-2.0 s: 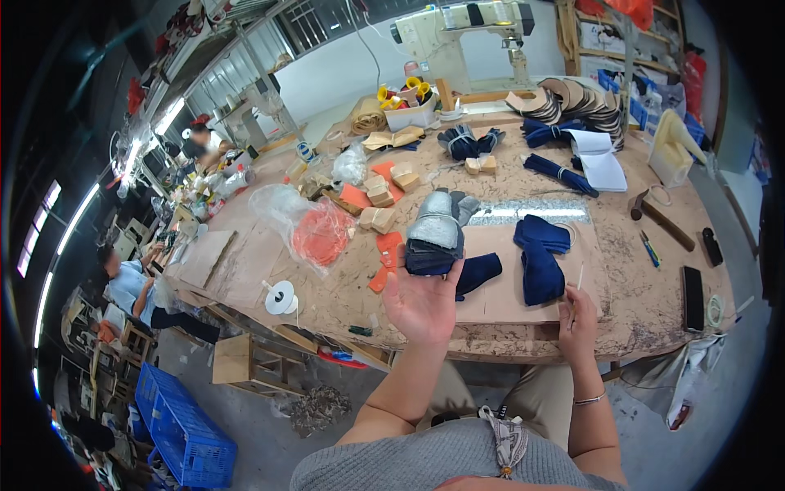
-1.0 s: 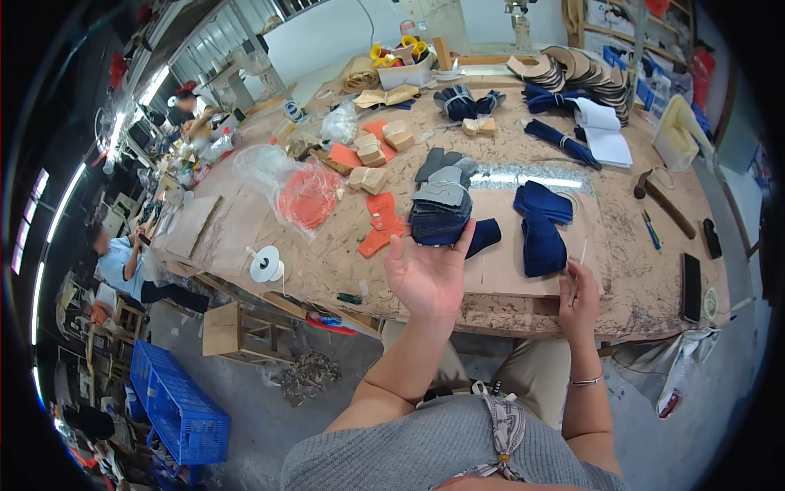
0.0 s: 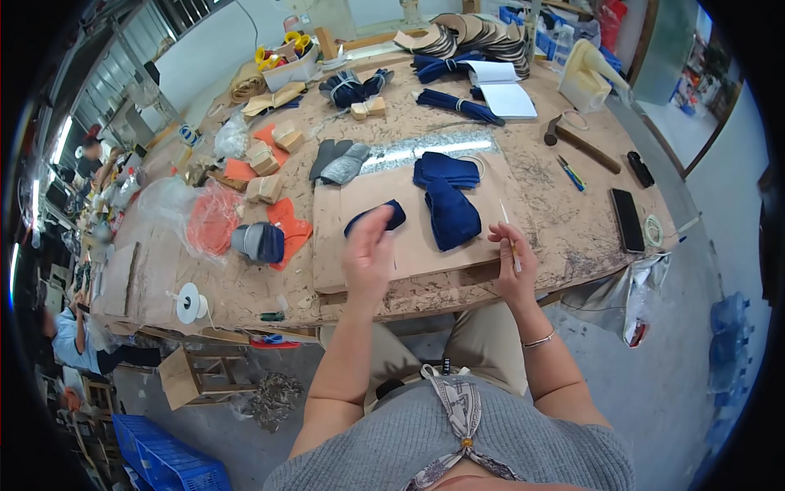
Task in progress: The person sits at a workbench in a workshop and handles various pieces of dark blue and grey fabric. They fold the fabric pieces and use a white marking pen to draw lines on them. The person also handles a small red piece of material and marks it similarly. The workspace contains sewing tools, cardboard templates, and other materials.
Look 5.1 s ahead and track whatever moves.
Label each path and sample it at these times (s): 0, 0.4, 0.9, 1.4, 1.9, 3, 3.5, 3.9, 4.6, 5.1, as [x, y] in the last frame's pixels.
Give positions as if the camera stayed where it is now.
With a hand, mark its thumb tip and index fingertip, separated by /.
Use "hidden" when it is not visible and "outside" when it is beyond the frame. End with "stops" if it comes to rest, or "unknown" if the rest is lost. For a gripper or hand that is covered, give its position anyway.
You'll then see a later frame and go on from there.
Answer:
white and yellow marking pen: [514, 257] [521, 238] [492, 218] [476, 215] [480, 211] [496, 205] [500, 219] [484, 217] [488, 213] [505, 210]
left hand: [383, 233]/[376, 214] [449, 235]/[449, 221] [450, 237]/[448, 221] [453, 239]/[448, 223] [455, 238]/[449, 224] [458, 240]/[450, 223] [444, 220]/[444, 212] [439, 214]/[434, 216] [439, 225]/[446, 223] [460, 243]/[448, 223]
right hand: [501, 240]/[500, 224] [516, 234]/[513, 223] [480, 213]/[477, 214] [462, 217]/[467, 216] [461, 215]/[468, 215] [476, 211]/[479, 215] [478, 219]/[478, 223] [460, 220]/[466, 221] [468, 218]/[474, 219] [484, 213]/[483, 219]

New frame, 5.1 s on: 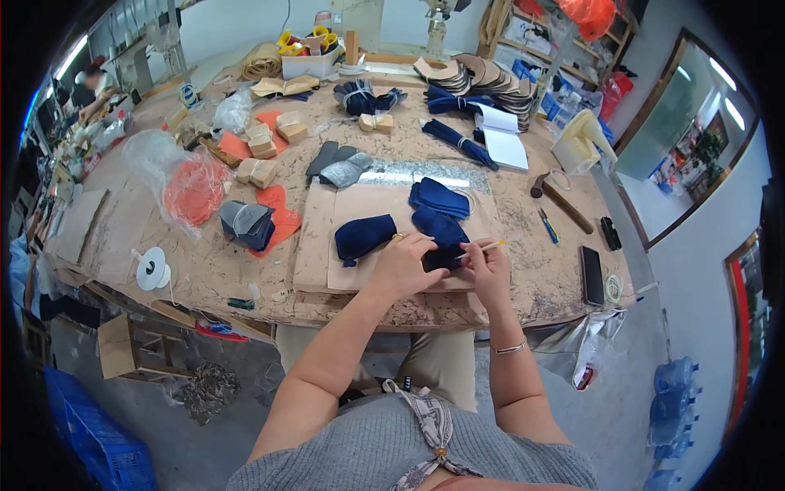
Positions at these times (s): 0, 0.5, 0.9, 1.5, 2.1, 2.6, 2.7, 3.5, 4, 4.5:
white and yellow marking pen: [488, 247] [481, 254] [472, 255] [478, 249] [499, 247] [493, 257] [481, 255] [479, 251] [486, 248] [509, 254]
left hand: [441, 269]/[433, 248] [431, 243]/[425, 238] [432, 243]/[426, 238] [433, 246]/[427, 243] [441, 265]/[433, 249] [434, 245]/[424, 243] [433, 244]/[422, 243] [435, 248]/[425, 244] [439, 253]/[428, 246] [383, 245]/[358, 223]
right hand: [470, 245]/[466, 251] [461, 250]/[458, 252] [450, 254]/[454, 256] [459, 249]/[462, 253] [488, 240]/[480, 247] [473, 250]/[468, 253] [461, 251]/[460, 254] [464, 247]/[466, 252] [472, 247]/[469, 254] [497, 246]/[490, 248]

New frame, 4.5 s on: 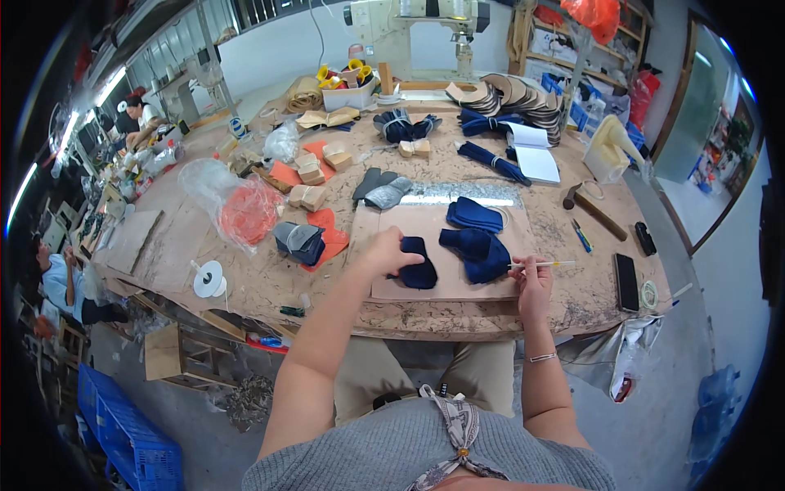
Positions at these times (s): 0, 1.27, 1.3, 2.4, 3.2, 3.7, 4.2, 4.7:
white and yellow marking pen: [541, 264] [471, 256] [471, 256] [464, 266] [464, 258] [570, 265] [568, 284] [531, 312]
stack of dark navy fabric pieces: [415, 263] [429, 261] [428, 261] [429, 263] [426, 263] [416, 256] [416, 238] [416, 238]
left hand: [423, 261]/[400, 242] [431, 275]/[430, 272] [432, 276]/[429, 272] [426, 263]/[426, 259] [424, 263]/[425, 257] [426, 285]/[416, 262] [355, 260]/[356, 250] [328, 274]/[332, 264]
right hand: [529, 257]/[523, 259] [448, 261]/[453, 263] [450, 262]/[455, 264] [442, 270]/[446, 271] [445, 272]/[450, 272] [567, 266]/[570, 255] [567, 269]/[569, 259] [522, 289]/[527, 270]

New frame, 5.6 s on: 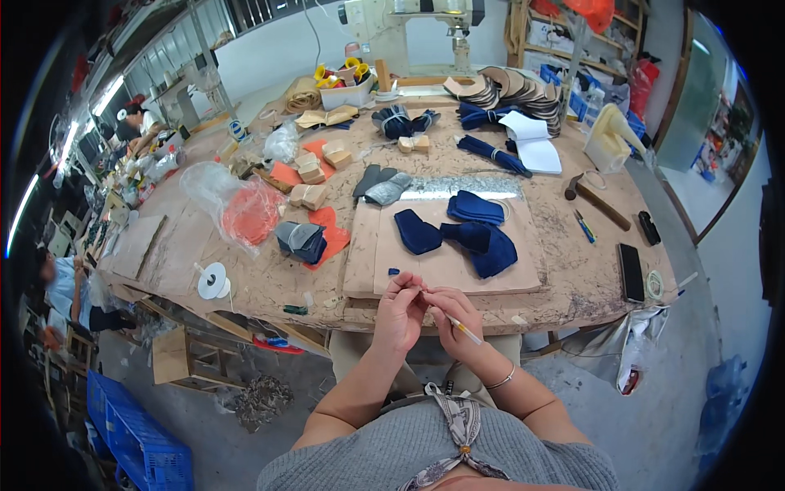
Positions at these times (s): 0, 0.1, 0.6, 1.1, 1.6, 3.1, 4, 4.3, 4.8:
white and yellow marking pen: [459, 325] [458, 325] [462, 330] [582, 248] [583, 254] [344, 219] [401, 194] [510, 257] [503, 279]
orange-red pattern template: [323, 220] [323, 220] [323, 220] [323, 220] [323, 220] [328, 217] [364, 189] [470, 226] [462, 267]
left hand: [412, 287]/[406, 274] [412, 286]/[406, 273] [425, 296]/[423, 281] outside/[314, 488] outside outside [339, 346]/[338, 349] [430, 275]/[421, 252] [368, 254]/[365, 243]
right hand: [434, 307]/[427, 295] [434, 308]/[428, 295] [438, 312]/[435, 301] [578, 244]/[573, 250] [577, 248]/[570, 256] [340, 221]/[347, 208] [377, 194]/[374, 200] [483, 243]/[479, 239] [486, 271]/[485, 267]

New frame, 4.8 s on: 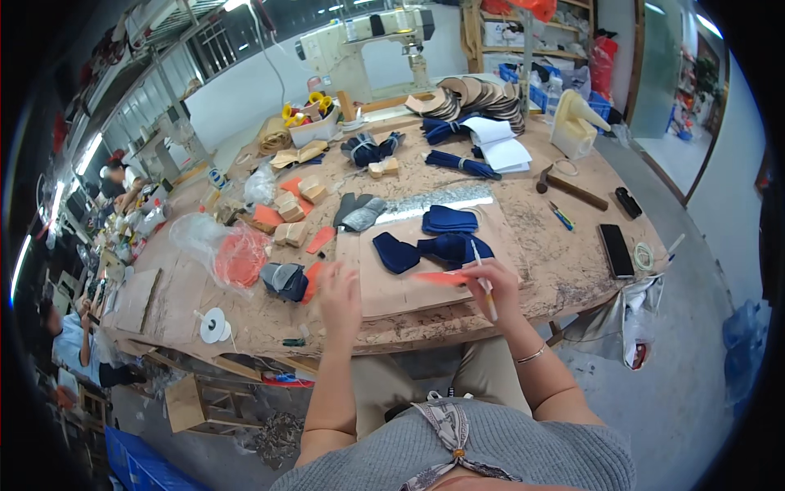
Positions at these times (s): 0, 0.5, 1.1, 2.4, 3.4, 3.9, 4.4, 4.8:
white and yellow marking pen: [485, 282] [483, 296] [497, 293] [402, 280] [442, 295] [435, 283] [434, 285] [443, 266]
orange-red pattern template: [442, 279] [412, 287] [398, 296] [382, 278] [409, 287] stops
left hand: [353, 281]/[350, 270] [420, 303]/[412, 274] [436, 333]/[434, 332] [384, 283]/[380, 278] [413, 297]/[405, 283] stops
right hand: [467, 278]/[465, 275] [465, 288]/[462, 275] [497, 287]/[481, 300] [388, 266]/[393, 255] [433, 290]/[431, 280] [428, 296]/[426, 276] [427, 283]/[426, 274] [426, 274]/[423, 279]

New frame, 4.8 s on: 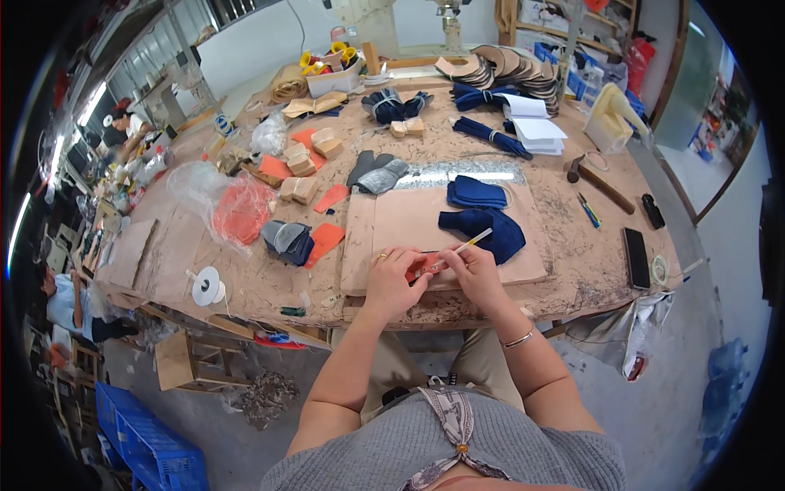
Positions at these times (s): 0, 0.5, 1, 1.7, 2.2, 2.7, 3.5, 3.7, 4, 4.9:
white and yellow marking pen: [465, 245] [442, 250] [451, 245] [464, 277] [433, 269] [545, 248] [462, 245] [449, 250] [446, 257] [470, 259]
orange-red pattern template: [423, 266] [421, 269] [427, 265] [370, 236] [386, 298] [424, 267] [425, 266] [425, 268] [426, 270] [423, 260]
single dark navy fabric piece: hidden hidden hidden hidden [404, 250] [537, 226] [542, 235] stops
left hand: [427, 276]/[422, 261] [431, 277]/[424, 260] [430, 276]/[425, 260] [380, 243]/[376, 228] [395, 307]/[385, 287] [424, 281]/[422, 263] [426, 278]/[422, 261] [425, 276]/[423, 261] [427, 277]/[424, 263] [423, 270]/[420, 250]
right hand: [445, 252]/[440, 255] [424, 261]/[434, 265] [437, 254]/[440, 258] [440, 260]/[441, 249] [422, 261]/[423, 251] [537, 247]/[543, 235] [442, 256]/[444, 259] [433, 259]/[440, 261] [434, 263]/[438, 264] [447, 249]/[447, 244]

